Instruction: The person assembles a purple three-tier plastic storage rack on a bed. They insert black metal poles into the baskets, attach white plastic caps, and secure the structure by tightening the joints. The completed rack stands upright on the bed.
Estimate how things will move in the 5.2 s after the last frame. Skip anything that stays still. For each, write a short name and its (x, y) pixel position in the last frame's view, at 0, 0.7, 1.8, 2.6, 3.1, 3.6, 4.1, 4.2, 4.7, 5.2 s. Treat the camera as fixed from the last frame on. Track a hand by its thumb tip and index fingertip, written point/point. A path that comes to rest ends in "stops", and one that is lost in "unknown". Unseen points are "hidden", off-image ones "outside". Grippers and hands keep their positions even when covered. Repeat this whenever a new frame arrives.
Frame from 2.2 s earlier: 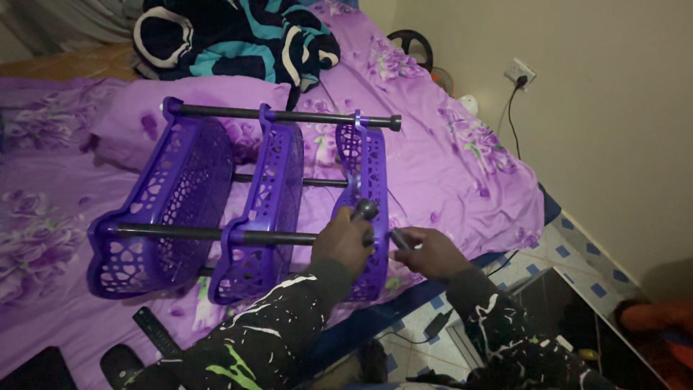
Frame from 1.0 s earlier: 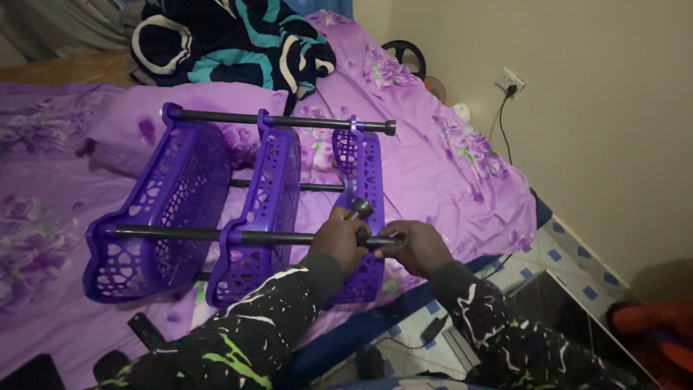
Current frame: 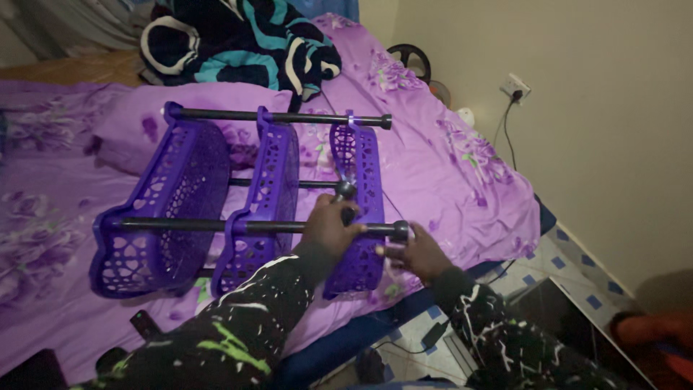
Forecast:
purple three-tier storage rack: (256, 203) (241, 207) (254, 151) (275, 110) (275, 110) (275, 110) (275, 110) (286, 104) (279, 92) (283, 91)
short black rack leg: (390, 231) (390, 32) stops
short black rack leg: (343, 192) (278, 184) (338, 107) (362, 87) (364, 84) (367, 78) (351, 65) (352, 65) (413, 99) (409, 153)
short black rack leg: (348, 216) (290, 207) (344, 140) (362, 114) (350, 106) (340, 97) (359, 160) (368, 172) (366, 155) (369, 145)
left hand: (363, 230)/(357, 213) (301, 218)/(297, 203) (358, 148)/(355, 135) (360, 126)/(363, 117) (355, 113)/(355, 112) (351, 104)/(351, 109) (361, 170)/(368, 161) (369, 181)/(384, 162) (366, 162)/(375, 143) (372, 154)/(378, 136)
right hand: (387, 253)/(393, 240) (324, 301)/(328, 292) (347, 122)/(349, 115) (360, 72)/(358, 76) (373, 88)/(361, 86) (359, 91)/(350, 74) (364, 65)/(355, 66) (364, 64)/(356, 65) (424, 103)/(417, 103) (420, 156)/(412, 152)

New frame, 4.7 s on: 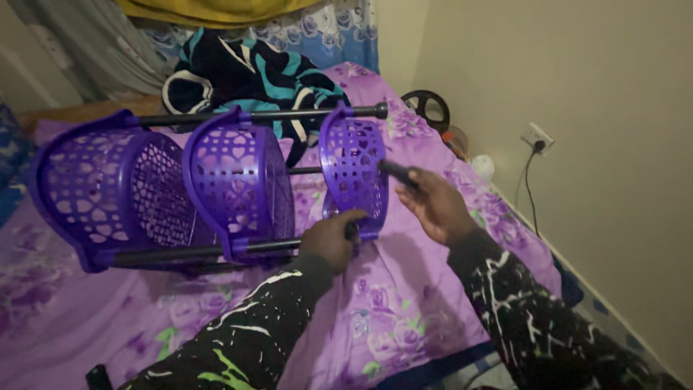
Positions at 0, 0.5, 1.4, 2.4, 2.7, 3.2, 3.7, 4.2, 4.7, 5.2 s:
purple three-tier storage rack: (225, 188) (231, 187) (230, 190) (225, 192) (225, 191) (225, 193) (234, 213) (232, 262) (213, 259) (223, 247)
short black rack leg: (401, 174) (401, 229) (391, 226) (378, 150) stops
short black rack leg: (351, 231) (355, 220) (355, 222) (352, 225) (351, 227) (236, 235) (244, 223) (213, 216) (188, 182) (194, 171)
left hand: (350, 238)/(362, 217) (357, 230)/(366, 209) (360, 232)/(367, 211) (357, 234)/(362, 219) (356, 239)/(348, 227) (254, 237)/(248, 232) (275, 225)/(272, 203) (245, 215)/(242, 208) (223, 188)/(221, 181) (227, 177)/(225, 171)
right hand: (417, 176)/(409, 174) (415, 230)/(408, 223) (402, 234)/(401, 217) (401, 199)/(410, 189) (330, 197)/(348, 182) (327, 189)/(343, 175) (350, 133)/(365, 129) (331, 146)/(355, 139) (347, 162)/(348, 176) (342, 280)/(379, 228)

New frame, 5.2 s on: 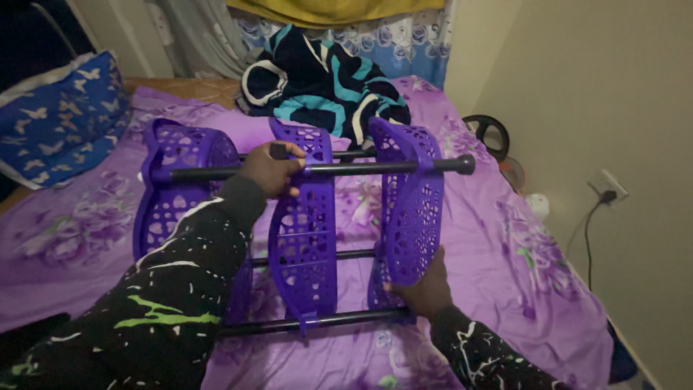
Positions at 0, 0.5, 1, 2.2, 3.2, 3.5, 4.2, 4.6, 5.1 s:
purple three-tier storage rack: (301, 225) (296, 225) (290, 213) (290, 190) (232, 210) (225, 212) (181, 225) (136, 231) (136, 213)
short black rack leg: (279, 152) (272, 267) (239, 219) (327, 178) (227, 180) (211, 170) (232, 176) (216, 184) (217, 198)
left hand: (306, 163)/(305, 156) (287, 261)/(271, 259) (261, 228)/(256, 233) (326, 191)/(315, 172) (186, 200)/(165, 147) (156, 195)/(147, 145) (163, 227)/(164, 160) (154, 241)/(138, 166) (165, 244)/(167, 208)
right hand: (388, 285)/(435, 243) (393, 287)/(426, 257) (410, 227)/(424, 238) (357, 141)/(391, 139) (252, 152)/(279, 142) (250, 143)/(266, 139) (225, 140)/(230, 138) (133, 196)/(149, 150) (137, 202)/(153, 170)

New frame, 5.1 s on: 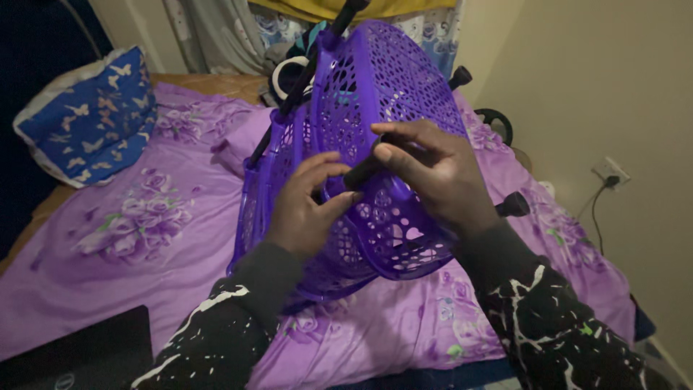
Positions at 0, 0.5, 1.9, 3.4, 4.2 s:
purple three-tier storage rack: (346, 173) (343, 177) (336, 180) (413, 217) (379, 164)
short black rack leg: (366, 168) (362, 172) hidden (350, 363) (350, 363)
left hand: (353, 201)/(348, 173) (356, 196)/(346, 171) (417, 198)/(388, 171) (299, 250)/(297, 270) (311, 55)/(294, 41)
right hand: (385, 155)/(379, 134) (381, 146)/(384, 139) (373, 150)/(405, 123) (510, 244)/(528, 230) (408, 268)/(405, 268)

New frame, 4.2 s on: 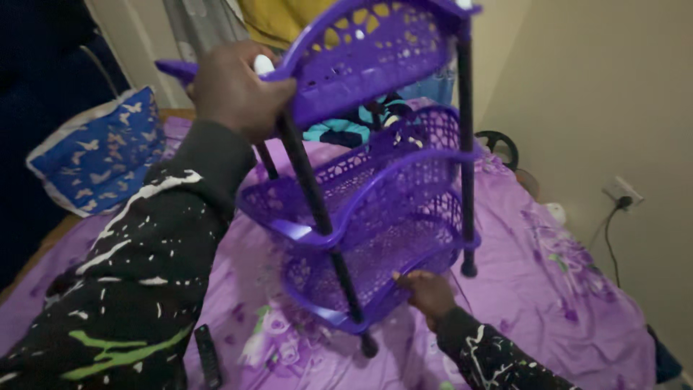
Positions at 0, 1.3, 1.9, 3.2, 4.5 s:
purple three-tier storage rack: (363, 184) (365, 223) (346, 198) (365, 208) (362, 203)
long black pole: (304, 173) (304, 173) (304, 173) (332, 252) (332, 243)
left hand: (290, 85)/(276, 74) (278, 176)/(286, 189) (238, 104)/(259, 106) (352, 237)/(355, 236) (351, 245)/(351, 248)
right hand: (397, 288)/(396, 288) (458, 236)/(457, 242) (442, 211)/(440, 218) (308, 231)/(342, 171) (308, 224)/(328, 153)

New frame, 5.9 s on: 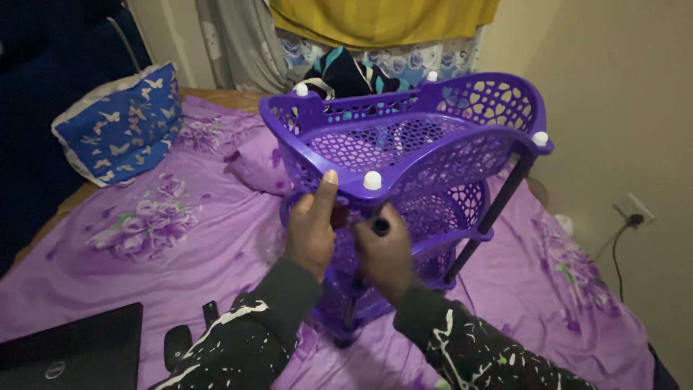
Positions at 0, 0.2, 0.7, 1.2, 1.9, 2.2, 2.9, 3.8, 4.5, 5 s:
purple three-tier storage rack: (401, 200) (397, 199) (399, 199) (389, 200) (380, 193) (379, 191) (388, 167) (352, 179) (342, 201) (341, 188)
long black pole: (370, 249) (368, 248) (373, 246) (432, 226) (513, 231) (497, 233) (500, 233) (427, 268) (427, 316) (406, 319)
left hand: (328, 176)/(348, 202) (311, 193)/(337, 207) (361, 286)/(357, 262) (360, 290)/(349, 258) (396, 246)/(397, 262) (376, 239)/(386, 248) (304, 171)/(308, 181) (380, 267)/(385, 251) (335, 254)/(345, 252) (382, 219)/(355, 199)
right hand: (353, 219)/(357, 215) (353, 224)/(355, 224) (363, 223)/(362, 229) (427, 188)/(432, 199) (503, 193)/(501, 198) (490, 199)/(482, 201) (491, 195)/(486, 198) (422, 213)/(417, 222) (424, 275)/(420, 284) (394, 278)/(396, 287)

